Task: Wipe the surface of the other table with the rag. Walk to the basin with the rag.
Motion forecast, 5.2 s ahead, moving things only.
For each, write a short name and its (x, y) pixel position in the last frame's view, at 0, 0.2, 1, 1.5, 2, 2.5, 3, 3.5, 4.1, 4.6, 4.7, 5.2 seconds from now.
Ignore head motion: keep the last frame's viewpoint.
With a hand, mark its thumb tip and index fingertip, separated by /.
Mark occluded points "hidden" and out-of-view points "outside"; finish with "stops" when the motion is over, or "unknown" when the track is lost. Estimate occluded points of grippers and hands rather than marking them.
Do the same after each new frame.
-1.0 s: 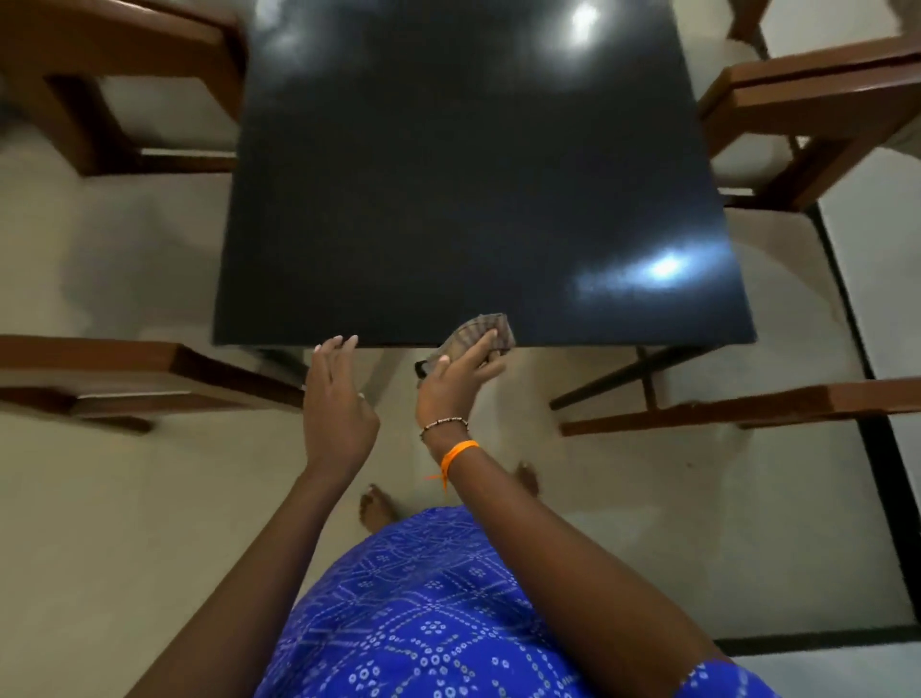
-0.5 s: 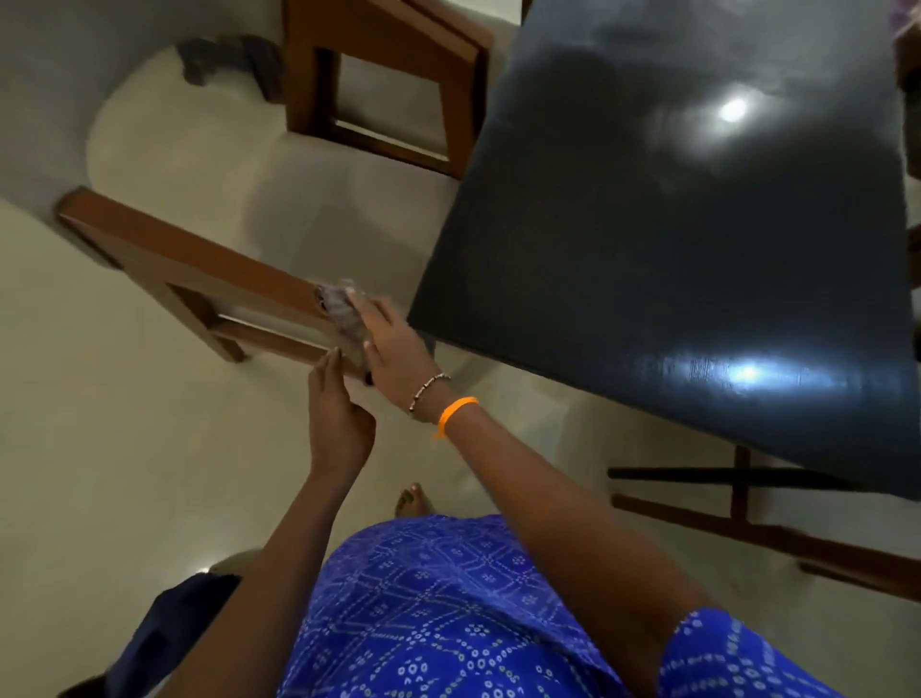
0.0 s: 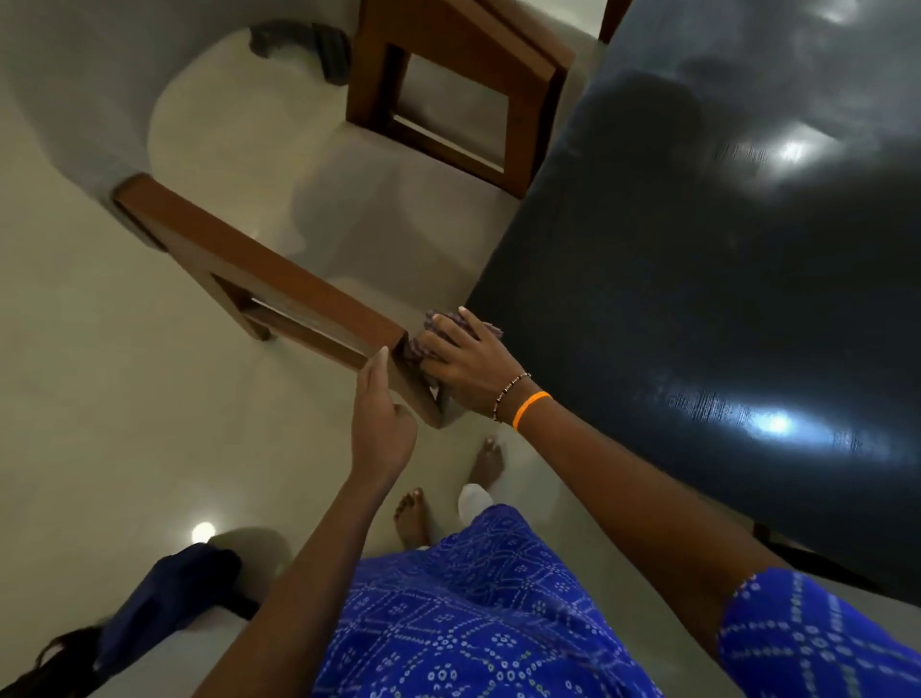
checkered rag: (446, 343) (439, 351) (566, 109) (493, 267) (608, 382) (866, 517) outside outside outside outside outside outside
left hand: (390, 406)/(379, 345) (406, 372)/(389, 317) (506, 315)/(488, 267) (494, 330)/(472, 269) (576, 433)/(589, 373) (682, 513)/(728, 470) (903, 650)/(912, 633) outside outside outside outside outside
right hand: (463, 390)/(443, 374) (435, 374)/(430, 348) (574, 105)/(566, 87) (490, 296)/(482, 262) (587, 418)/(610, 368) (824, 524)/(869, 502) outside outside outside outside outside outside

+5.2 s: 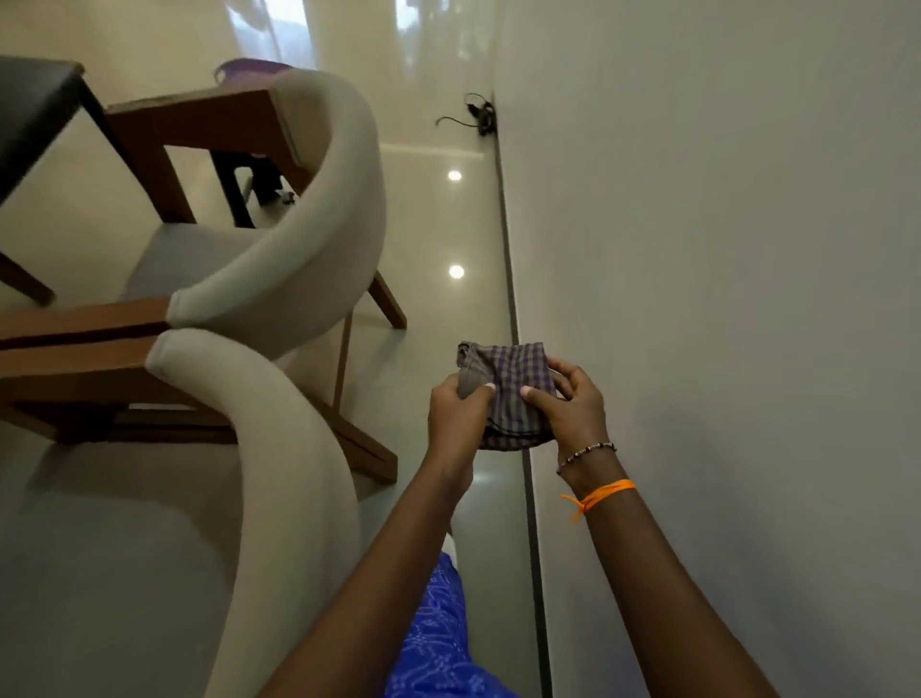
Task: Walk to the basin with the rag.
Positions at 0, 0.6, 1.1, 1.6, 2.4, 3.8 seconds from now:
checkered rag: (507, 394) (461, 139) (415, 50) outside outside (163, 41)
left hand: (490, 380)/(496, 371) (447, 129)/(451, 126) (403, 27)/(394, 40) outside outside (165, 25)/(169, 38)
right hand: (522, 391)/(542, 360) (475, 134)/(477, 121) (426, 45)/(426, 33) outside outside (152, 50)/(161, 62)

